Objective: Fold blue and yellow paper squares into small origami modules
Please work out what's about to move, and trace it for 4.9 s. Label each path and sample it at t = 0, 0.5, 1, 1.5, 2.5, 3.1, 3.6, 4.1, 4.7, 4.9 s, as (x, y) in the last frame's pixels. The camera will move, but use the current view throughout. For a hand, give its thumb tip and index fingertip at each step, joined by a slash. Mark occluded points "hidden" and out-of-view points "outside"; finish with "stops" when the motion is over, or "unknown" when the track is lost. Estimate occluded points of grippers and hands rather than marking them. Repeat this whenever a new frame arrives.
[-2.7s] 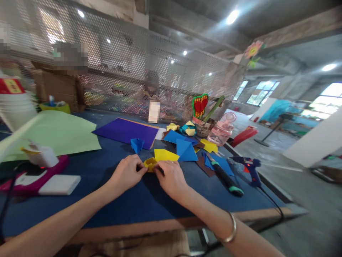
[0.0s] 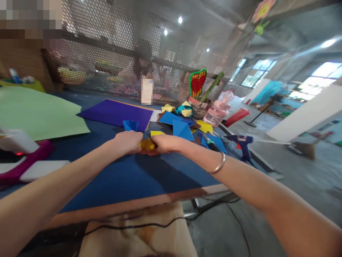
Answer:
small yellow origami module: (147, 146) (142, 129) (146, 128) (148, 130) (147, 133) (147, 136) (148, 137) (147, 135) stops
left hand: (142, 151)/(142, 144) (148, 132)/(146, 130) (149, 127)/(149, 126) (145, 128)/(150, 126) (151, 132)/(152, 130) (151, 138)/(154, 136) (151, 140)/(156, 138) (148, 137)/(153, 132) (144, 141)/(152, 131) (145, 142)/(150, 131)
right hand: (150, 156)/(153, 149) (147, 132)/(146, 129) (153, 128)/(152, 124) (153, 132)/(152, 128) (154, 132)/(151, 134) (156, 136)/(149, 137) (157, 138)/(153, 139) (152, 133)/(154, 129) (154, 137)/(156, 141) (152, 139)/(151, 139)

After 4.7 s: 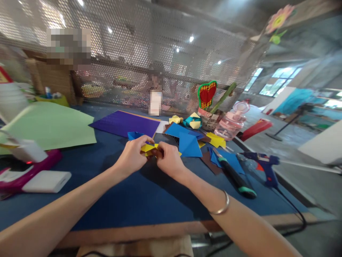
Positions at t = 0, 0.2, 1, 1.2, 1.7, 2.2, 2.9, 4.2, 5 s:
small yellow origami module: (150, 149) (147, 149) (156, 144) (155, 147) (151, 148) (154, 142) (155, 142) (145, 147) (152, 137)
left hand: (145, 155)/(154, 145) (147, 156)/(153, 145) (152, 149)/(150, 155) (153, 152)/(152, 156) (144, 156)/(147, 156) (149, 145)/(148, 152) (150, 148)/(141, 152) (138, 152)/(149, 147) (151, 141)/(156, 139)
right hand: (156, 151)/(158, 156) (154, 153)/(153, 153) (159, 148)/(160, 149) (159, 150)/(159, 150) (156, 153)/(155, 153) (157, 148)/(157, 148) (158, 148)/(159, 150) (157, 153)/(155, 154) (164, 141)/(161, 144)

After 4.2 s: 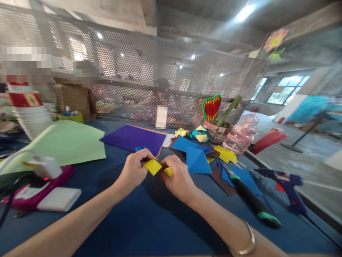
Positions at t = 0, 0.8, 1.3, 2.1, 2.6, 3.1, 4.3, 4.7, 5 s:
small yellow origami module: (153, 166) (161, 158) (160, 157) (160, 160) (167, 148) (161, 157) (175, 167) stops
creased yellow paper square: (168, 171) (168, 171) (168, 171) (168, 171) (168, 171) (173, 176) (184, 150) (189, 148) (190, 147)
small blue origami module: (140, 149) (140, 149) (140, 149) (140, 149) (140, 149) (140, 149) (141, 154) (163, 158) (168, 150)
left hand: (145, 168)/(155, 163) (158, 158)/(162, 156) (161, 163)/(165, 157) (156, 154)/(153, 160) (153, 152)/(154, 151) (155, 162)/(157, 159) (141, 153)/(141, 147) (162, 158)/(163, 153) (165, 151)/(165, 146)
right hand: (164, 169)/(162, 171) (171, 158)/(168, 161) (166, 154)/(164, 162) (164, 157)/(162, 165) (172, 150)/(171, 152) (175, 169)/(174, 163) (190, 147)/(187, 145) (193, 145)/(190, 142) (193, 145)/(190, 142)

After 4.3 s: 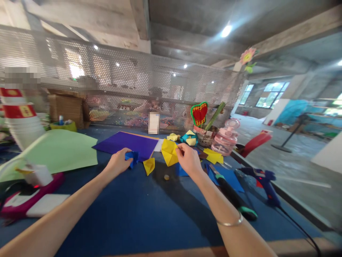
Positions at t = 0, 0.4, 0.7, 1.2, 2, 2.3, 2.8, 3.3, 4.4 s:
creased yellow paper square: (169, 152) (175, 150) (177, 150) (159, 160) (140, 163) (145, 164) (142, 157) (146, 158) (151, 159)
small blue origami module: (132, 158) (154, 162) (159, 154) hidden hidden hidden hidden hidden hidden
left hand: (132, 158)/(132, 152) (152, 162)/(154, 158) (156, 155)/(156, 151) (150, 151)/(151, 154) (147, 161)/(148, 163) (151, 167)/(150, 165) (147, 161)/(147, 158) (144, 157)/(143, 156) (148, 164)/(146, 164)
right hand: (178, 150)/(175, 148) (181, 148)/(178, 146) (181, 148)/(178, 145) (165, 157)/(163, 157) (151, 164)/(155, 165) (155, 162)/(158, 161) (150, 164)/(151, 164) (153, 161)/(153, 162) (151, 166)/(152, 167)

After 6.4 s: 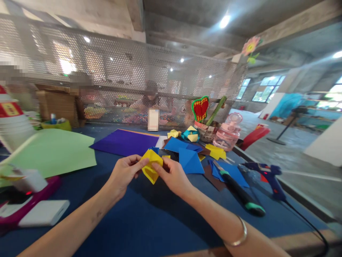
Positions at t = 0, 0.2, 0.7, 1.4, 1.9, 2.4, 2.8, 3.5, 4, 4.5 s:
creased yellow paper square: (152, 165) (150, 163) (149, 161) (151, 156) (153, 156) (151, 163) (152, 165) (151, 159) (157, 166) (156, 163)
left hand: (151, 159)/(148, 165) (149, 158)/(145, 163) (147, 157)/(143, 161) (148, 162)/(149, 163) (149, 161)/(149, 162) (149, 158)/(147, 160) (151, 162)/(146, 164) (147, 157)/(143, 162) (156, 170)/(156, 168) (156, 168)/(154, 171)
right hand: (154, 165)/(157, 171) (160, 158)/(159, 168) (158, 165)/(155, 163) (155, 164)/(159, 157) (155, 162)/(157, 166) (158, 159)/(156, 158) (157, 160)/(154, 162) (147, 174)/(149, 159) (157, 162)/(157, 164) (154, 165)/(152, 165)

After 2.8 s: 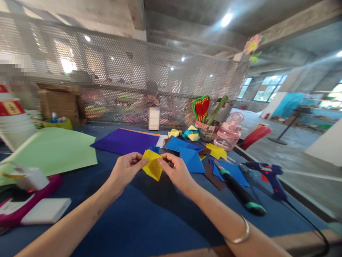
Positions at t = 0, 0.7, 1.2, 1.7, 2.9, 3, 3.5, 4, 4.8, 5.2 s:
creased yellow paper square: (153, 164) (151, 158) (158, 165) (157, 163) (153, 170) (152, 171) (152, 183) (151, 181) stops
left hand: (151, 161)/(147, 163) (148, 156)/(144, 161) (156, 169)/(157, 167) (156, 167)/(155, 170) (151, 179)/(151, 184) (151, 182)/(151, 188) (147, 190)/(151, 196) (143, 184)/(139, 192) (145, 181)/(139, 190) (146, 181)/(139, 185)
right hand: (158, 159)/(155, 161) (148, 173)/(150, 158) (157, 162)/(157, 163) (155, 164)/(153, 164) (162, 180)/(159, 177) (160, 180)/(161, 181) (159, 188)/(163, 193) (157, 186)/(160, 188) (154, 181)/(161, 185) (155, 182)/(160, 172)

